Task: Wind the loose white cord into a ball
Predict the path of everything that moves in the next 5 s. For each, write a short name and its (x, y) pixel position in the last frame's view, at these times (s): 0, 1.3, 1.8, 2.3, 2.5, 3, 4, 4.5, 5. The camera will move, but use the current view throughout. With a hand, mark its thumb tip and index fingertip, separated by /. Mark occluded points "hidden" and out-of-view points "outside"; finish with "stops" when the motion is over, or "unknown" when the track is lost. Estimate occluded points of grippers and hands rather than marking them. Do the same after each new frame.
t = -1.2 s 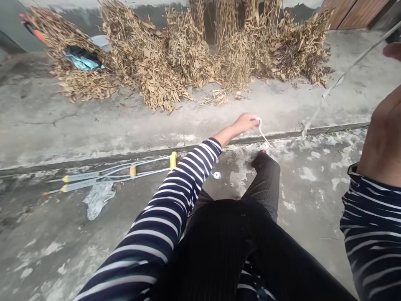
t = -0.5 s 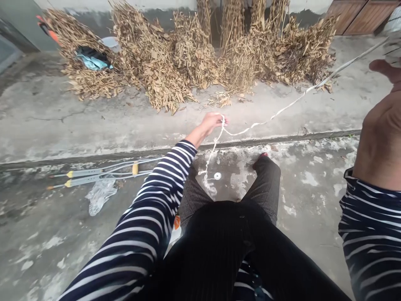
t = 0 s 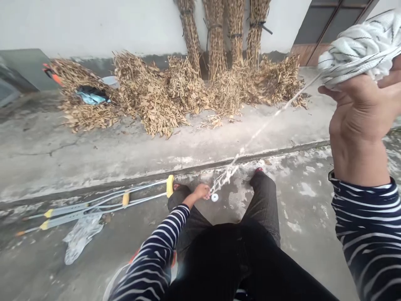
white cord with wound ball: (363, 48) (285, 116) (309, 97) (345, 68) (306, 93) (249, 144) (282, 162) (279, 146) (317, 115)
left hand: (218, 188)/(212, 190) (209, 173)/(207, 180) unknown

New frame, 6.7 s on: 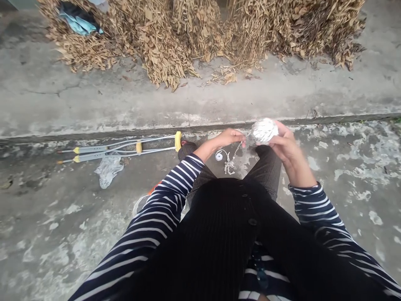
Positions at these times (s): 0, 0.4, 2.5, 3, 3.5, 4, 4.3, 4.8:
white cord with wound ball: (264, 130) (290, 112) hidden (300, 106) outside outside (359, 73) outside
left hand: (248, 137)/(243, 145) (254, 154)/(248, 162) unknown

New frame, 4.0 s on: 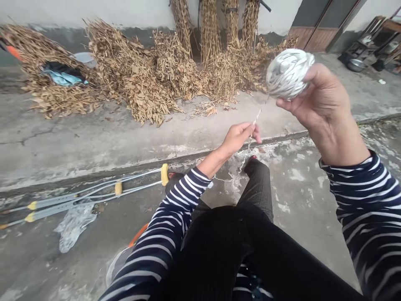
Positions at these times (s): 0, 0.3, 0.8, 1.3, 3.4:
white cord with wound ball: (289, 73) (298, 109) (341, 117) (340, 125) (297, 102)
left hand: (259, 123)/(258, 134) (227, 163)/(224, 169) (204, 159)/(204, 163) (225, 154)/(227, 157) (217, 159)/(217, 159)
right hand: (293, 81)/(283, 65) (304, 109)/(300, 103) (373, 117)/(369, 107) (354, 136)/(355, 112) (296, 118)/(292, 92)

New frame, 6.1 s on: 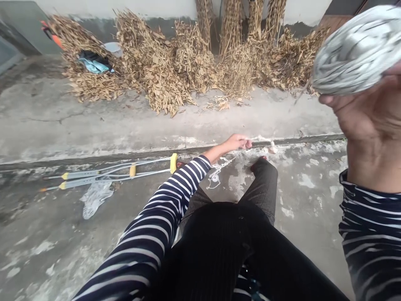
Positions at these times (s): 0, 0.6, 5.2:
white cord with wound ball: (358, 50) (255, 123) (281, 86)
left hand: (247, 142)/(248, 147) (244, 136)/(245, 129) (223, 152)/(225, 146)
right hand: (361, 70)/(362, 30) (257, 129)/(255, 110) (274, 103)/(267, 80)

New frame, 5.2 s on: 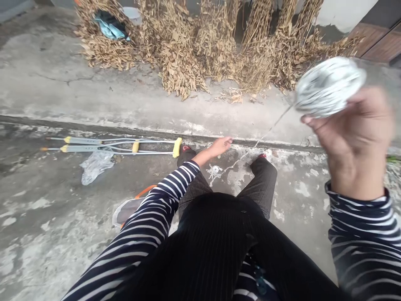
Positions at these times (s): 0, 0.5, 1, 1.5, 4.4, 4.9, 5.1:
white cord with wound ball: (328, 87) (262, 131) (257, 138) (250, 147) hidden (298, 125) (300, 120)
left hand: (232, 146)/(235, 140) (254, 142)/(253, 151) (244, 166)/(240, 172) (240, 155)/(236, 161) unknown
right hand: (317, 104)/(312, 78) (265, 135)/(262, 123) (255, 143)/(262, 132) (249, 154)/(250, 141) unknown

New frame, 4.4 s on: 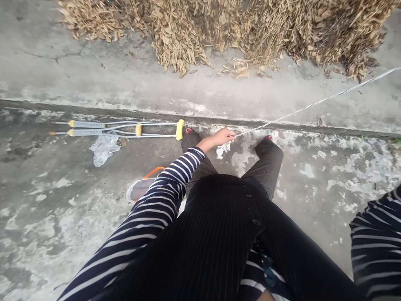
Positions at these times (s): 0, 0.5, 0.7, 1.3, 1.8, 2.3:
white cord with wound ball: hidden (313, 101) (317, 95) (342, 48) (298, 115) (346, 135)

